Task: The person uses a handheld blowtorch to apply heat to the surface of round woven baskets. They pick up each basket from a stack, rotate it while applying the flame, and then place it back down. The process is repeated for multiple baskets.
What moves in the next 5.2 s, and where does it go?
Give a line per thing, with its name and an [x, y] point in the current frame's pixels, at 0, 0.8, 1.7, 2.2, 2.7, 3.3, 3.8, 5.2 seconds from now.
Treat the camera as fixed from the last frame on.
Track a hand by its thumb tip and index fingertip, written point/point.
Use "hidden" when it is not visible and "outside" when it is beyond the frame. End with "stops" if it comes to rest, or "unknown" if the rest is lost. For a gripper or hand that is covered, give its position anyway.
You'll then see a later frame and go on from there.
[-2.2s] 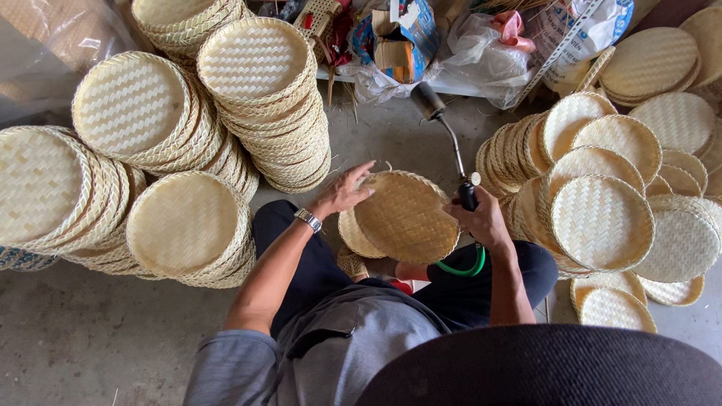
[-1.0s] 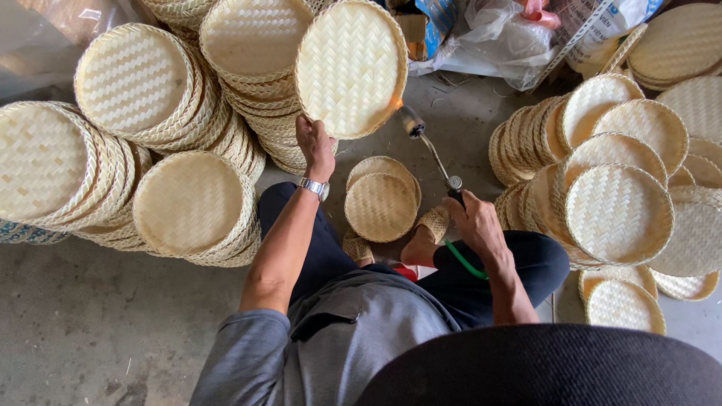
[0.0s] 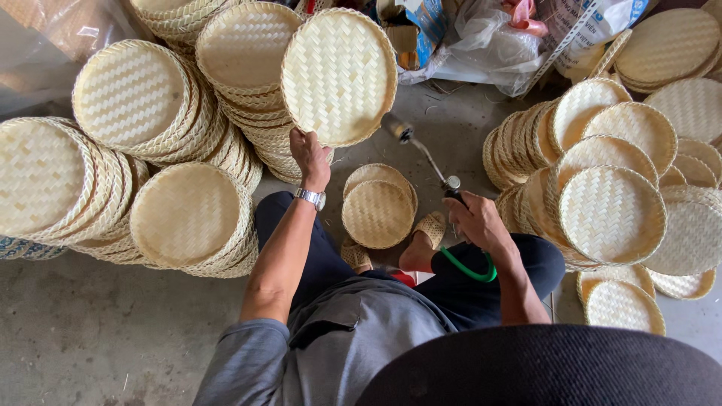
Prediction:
handheld blowtorch with green hose: [438, 170] [458, 151] [457, 142] [460, 175] [440, 187] [470, 171] [503, 141] [433, 164]
round woven bamboo basket: [338, 78] [346, 96] [360, 121] [367, 134] [362, 121] [356, 146] [389, 137] [362, 133]
left hand: [312, 131]/[310, 129] [306, 138]/[305, 139] [317, 140]/[314, 148] [319, 127]/[324, 131] [311, 119]/[315, 113] [323, 123]/[320, 122] [327, 153]/[335, 155] [338, 137]/[341, 134]
right hand: [449, 199]/[452, 214] [467, 179]/[470, 202] [466, 167]/[466, 190] [471, 200]/[473, 223] [459, 215]/[464, 234] [479, 201]/[483, 223] [480, 178]/[481, 189] [450, 200]/[453, 220]

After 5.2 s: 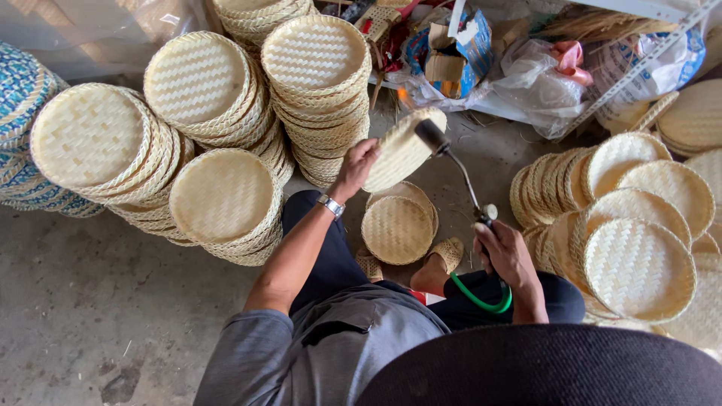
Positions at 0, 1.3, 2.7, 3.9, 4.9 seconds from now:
handheld blowtorch with green hose: [469, 188] [458, 191] [462, 194] [485, 165] [480, 167]
round woven bamboo basket: [403, 150] [402, 110] [375, 84] [365, 111] [404, 132]
left hand: [380, 150]/[382, 148] [369, 132]/[372, 123] [312, 116]/[315, 112] [301, 118]/[307, 111] [371, 134]/[377, 127]
right hand: [481, 225]/[480, 245] [467, 226]/[470, 245] [476, 225]/[478, 241] [497, 197]/[500, 221] [497, 197]/[504, 219]

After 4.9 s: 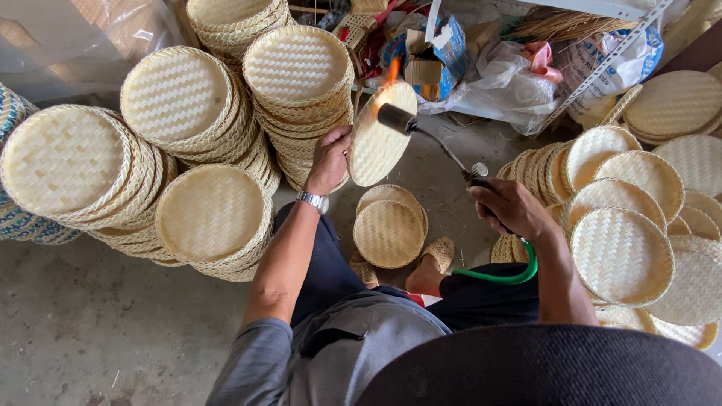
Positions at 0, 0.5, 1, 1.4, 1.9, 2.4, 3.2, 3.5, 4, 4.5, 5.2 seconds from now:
handheld blowtorch with green hose: [457, 161] [462, 181] [464, 163] [471, 167] [492, 158] [470, 158] [464, 155] [481, 150] [478, 164] [460, 166] [482, 145]
round woven bamboo basket: [382, 133] [351, 112] [195, 190] [203, 212] stops
round woven bamboo basket: [389, 233] [389, 233] [389, 233] [389, 233] [389, 233] [389, 228] [392, 204] [394, 141] [382, 57] [360, 42] [361, 54]
left hand: [349, 136]/[355, 129] [312, 131]/[312, 122] [229, 236]/[229, 220] [245, 249]/[234, 230] [383, 215]/[365, 191] [370, 228]/[350, 218] [364, 215]/[359, 215] [366, 172]/[360, 169] [356, 114]/[347, 111] [334, 107]/[325, 103] [330, 113]/[321, 109]
right hand: [475, 190]/[483, 210] [479, 213]/[483, 233] [474, 201]/[476, 219] [477, 199]/[479, 220] [494, 185]/[491, 200] [472, 184]/[473, 202] [472, 185]/[471, 205] [490, 184]/[487, 199] [485, 204]/[485, 218] [478, 201]/[479, 220] [493, 180]/[495, 201]

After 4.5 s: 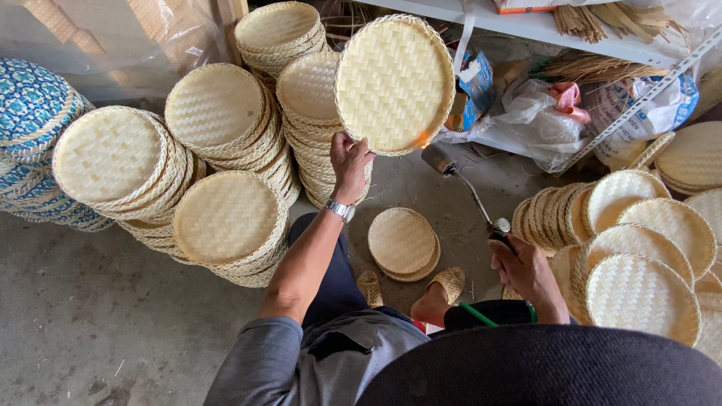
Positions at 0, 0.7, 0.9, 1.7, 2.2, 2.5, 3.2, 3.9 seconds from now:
handheld blowtorch with green hose: [481, 206] [503, 189] [507, 185] [515, 175] [513, 179] [509, 188] [501, 190] [487, 195]
round woven bamboo basket: [395, 85] [395, 94] [396, 96] [402, 122] [401, 140] [406, 146] [410, 166] [404, 180]
left hand: [365, 139]/[356, 135] [359, 144]/[351, 139] [358, 147]/[351, 141] [352, 152]/[352, 151] [352, 160]/[352, 158] [356, 163]/[356, 161] [363, 171]/[364, 164] [365, 172]/[369, 160]
right hand: [496, 243]/[496, 261] [512, 225]/[513, 245] [513, 218]/[515, 242] [525, 205]/[522, 229] [525, 209]/[521, 231] [518, 214]/[517, 239] [516, 220]/[511, 241] [502, 224]/[503, 248]

